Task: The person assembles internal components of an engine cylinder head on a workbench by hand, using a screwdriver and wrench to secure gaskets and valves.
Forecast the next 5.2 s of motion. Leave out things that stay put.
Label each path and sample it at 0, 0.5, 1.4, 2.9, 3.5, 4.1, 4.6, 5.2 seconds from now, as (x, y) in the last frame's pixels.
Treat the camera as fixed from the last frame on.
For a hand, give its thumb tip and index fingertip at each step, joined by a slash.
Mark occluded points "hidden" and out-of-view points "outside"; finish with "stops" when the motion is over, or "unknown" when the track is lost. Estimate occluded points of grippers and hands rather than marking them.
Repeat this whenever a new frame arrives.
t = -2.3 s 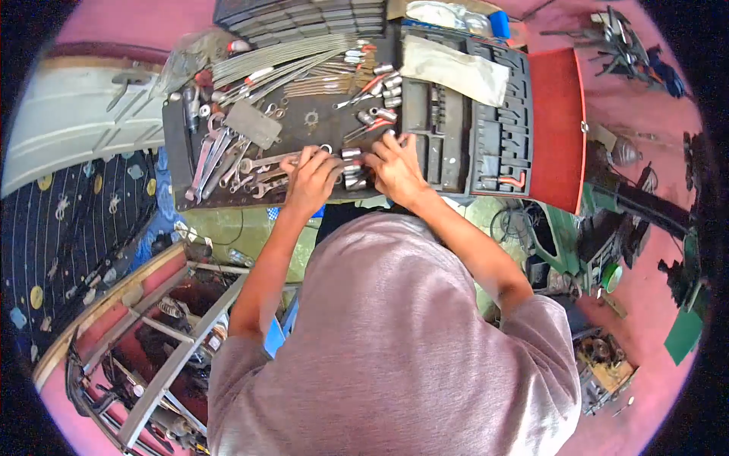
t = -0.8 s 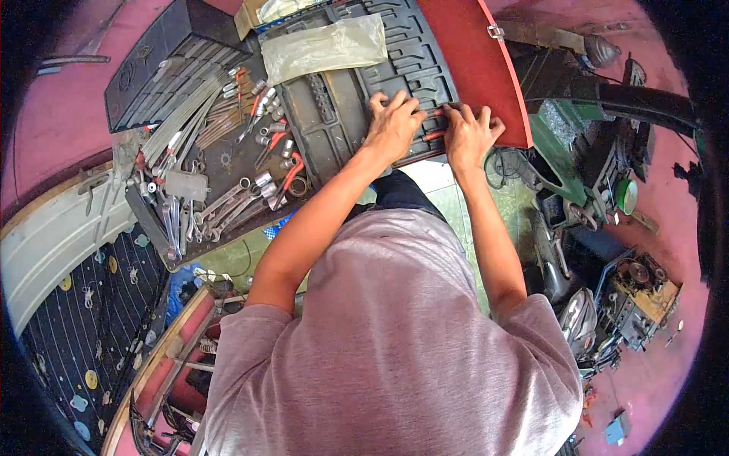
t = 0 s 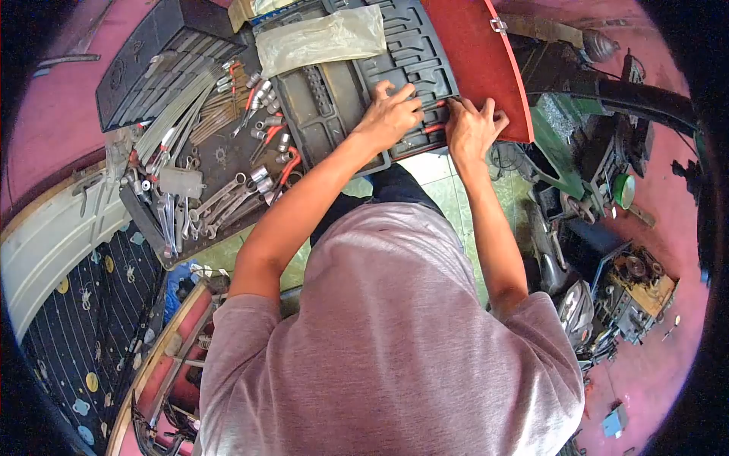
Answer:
red-handled hex key: (289, 166) (289, 166) (284, 177) (306, 133) (398, 96) (420, 87) stops
left hand: (410, 120)/(415, 119) (403, 121)/(412, 119) (272, 193)/(273, 186) (286, 161)/(286, 153) (366, 115)/(369, 105) (390, 98)/(396, 92) (389, 96)/(392, 96) (392, 99)/(391, 100)
right hand: (456, 111)/(451, 100) (453, 115)/(449, 103) (298, 172)/(286, 164) (330, 126)/(318, 119) (425, 103)/(417, 86) (448, 97)/(441, 82) (449, 99)/(441, 82) (441, 101)/(438, 85)

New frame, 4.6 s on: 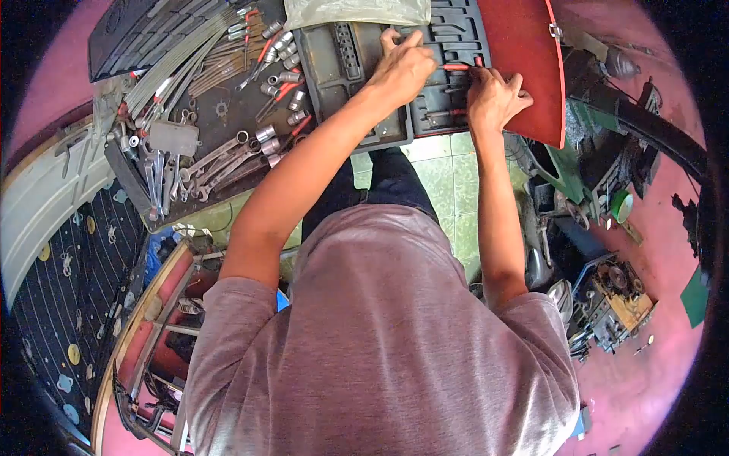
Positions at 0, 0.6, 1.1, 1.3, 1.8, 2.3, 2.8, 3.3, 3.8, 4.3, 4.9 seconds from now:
red-handled hex key: (300, 127) (300, 127) (300, 127) (299, 127) (296, 130) (294, 133) (288, 126) (341, 83) (421, 52) (457, 45) (456, 45)
left hand: (422, 70)/(425, 70) (426, 74)/(424, 75) (376, 74)/(382, 68) (328, 87)/(334, 80) (286, 149)/(291, 138) (284, 150)/(289, 139) (277, 145)/(282, 135) (320, 97)/(329, 87) (400, 61)/(410, 54) (438, 50)/(445, 48) (413, 57)/(426, 50)
right hand: (483, 85)/(477, 67) (474, 86)/(475, 69) (398, 75)/(394, 62) (355, 83)/(349, 68) (314, 135)/(302, 127) (306, 133)/(301, 127) (306, 125)/(297, 118) (367, 85)/(355, 76) (443, 61)/(433, 50) (475, 52)/(465, 44) (483, 51)/(475, 45)

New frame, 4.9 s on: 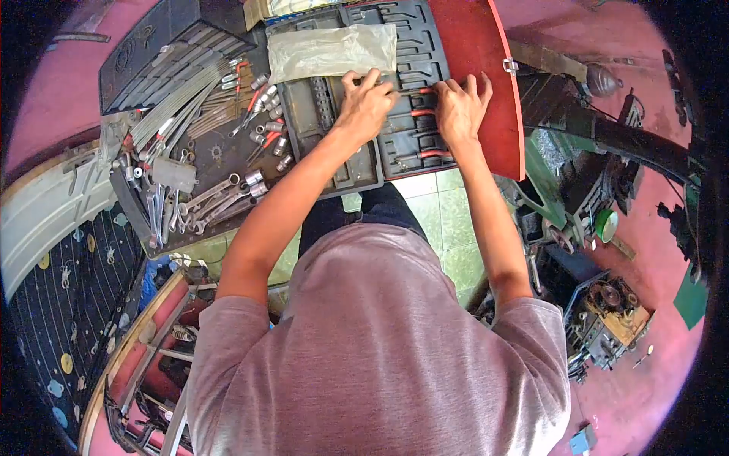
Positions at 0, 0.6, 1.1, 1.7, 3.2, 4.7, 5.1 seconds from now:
red-handled hex key: (269, 141) (269, 141) (269, 141) (269, 141) (269, 141) (263, 139) (298, 110)
translucent plastic pouch: (333, 51) (333, 51) (333, 52) (327, 49) (184, 151) stops
left hand: (382, 106)/(394, 98) (391, 104)/(398, 100) (313, 87)/(319, 78) (296, 81)/(304, 71) (231, 170)/(234, 166) (242, 157)/(245, 151) (269, 131)/(273, 126)
right hand: (446, 94)/(439, 88) (445, 93)/(440, 89) (381, 81)/(369, 68) (356, 74)/(349, 69) (262, 144)/(258, 138) (280, 136)/(275, 127) (325, 108)/(314, 97)

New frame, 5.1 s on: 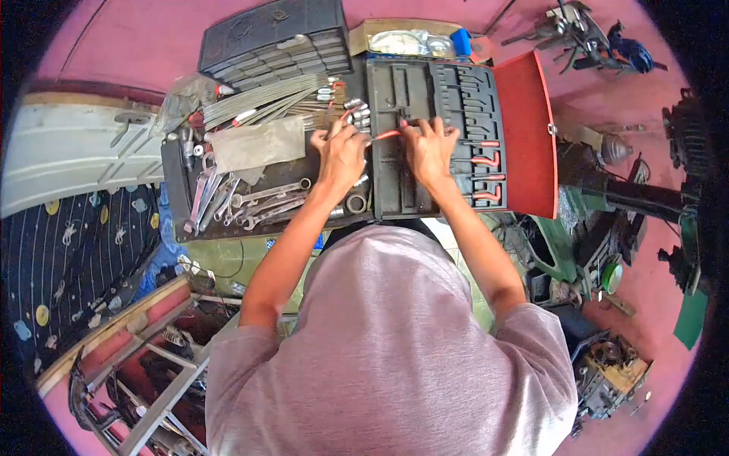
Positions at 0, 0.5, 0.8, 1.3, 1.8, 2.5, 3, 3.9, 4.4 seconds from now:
red-handled hex key: (386, 136) (472, 130) stops
red-handled hex key: hidden (342, 158) (342, 158) (342, 158) (342, 158) (342, 158) (342, 163) (340, 159) (370, 129)
left hand: (362, 145)/(366, 142) (448, 130)/(454, 129) (457, 131)/(463, 130) (455, 130)/(460, 128) (456, 129)/(462, 128) (409, 137)/(415, 131) (325, 169)/(330, 163) (322, 169)/(325, 165) (346, 140)/(352, 133)
right hand: (412, 139)/(405, 128) (490, 143)/(487, 130) (497, 144)/(495, 132) (497, 140)/(496, 134) (497, 139)/(494, 135) (429, 140)/(425, 132) (351, 177)/(347, 173) (359, 155)/(349, 148) (397, 140)/(383, 125)

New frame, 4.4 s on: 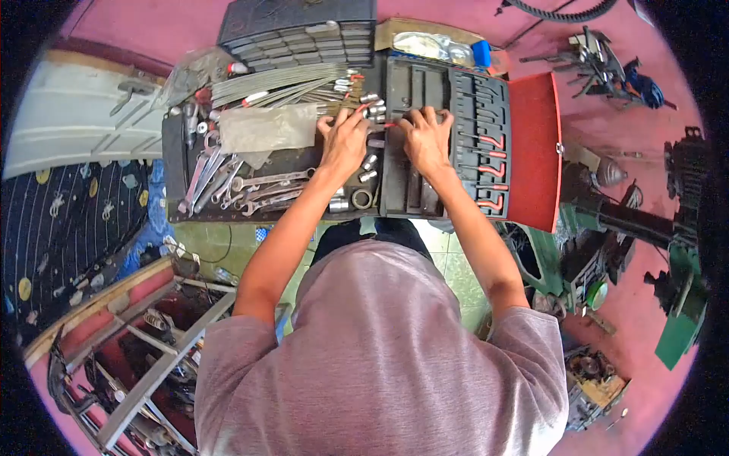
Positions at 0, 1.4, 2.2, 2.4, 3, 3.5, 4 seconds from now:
red-handled hex key: (385, 125) (486, 126) (485, 125) (484, 124) (479, 124) (489, 126) (489, 126)
left hand: (360, 134)/(367, 127) (469, 127)/(477, 126) (470, 124)/(473, 124) (470, 125)/(473, 125) (465, 124)/(468, 124) (382, 103)/(385, 97) (362, 113)/(363, 113)
right hand: (412, 140)/(400, 124) (503, 132)/(499, 125) (501, 130)/(498, 126) (500, 132)/(497, 127) (493, 131)/(490, 127) (399, 105)/(396, 99) (380, 108)/(370, 98)

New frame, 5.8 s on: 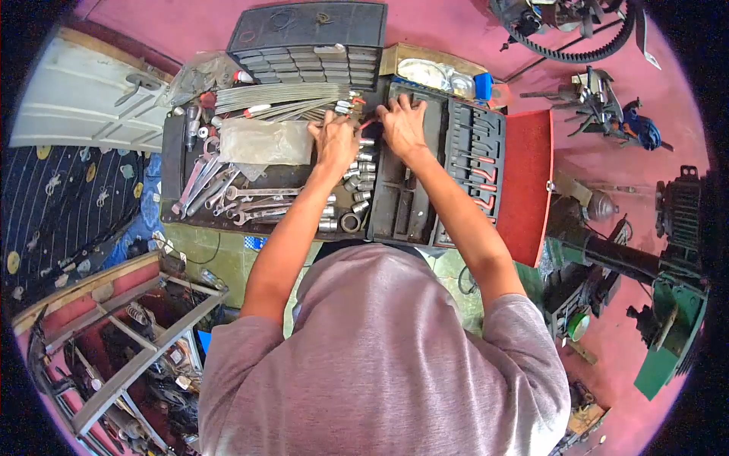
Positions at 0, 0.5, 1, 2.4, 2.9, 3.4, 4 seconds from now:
red-handled hex key: (367, 124) (426, 128) (480, 148) (477, 146) (484, 147) stops
left hand: (357, 134)/(355, 130) (415, 133)/(416, 128) (468, 147)/(473, 145) (466, 139)/(470, 142) (410, 126)/(411, 120) (357, 148)/(360, 144) (350, 146)/(356, 147)
right hand: (386, 123)/(381, 112) (449, 141)/(447, 125) (498, 162)/(496, 152) (490, 158)/(494, 153) (443, 144)/(440, 137) (378, 152)/(380, 154) (379, 154)/(376, 154)

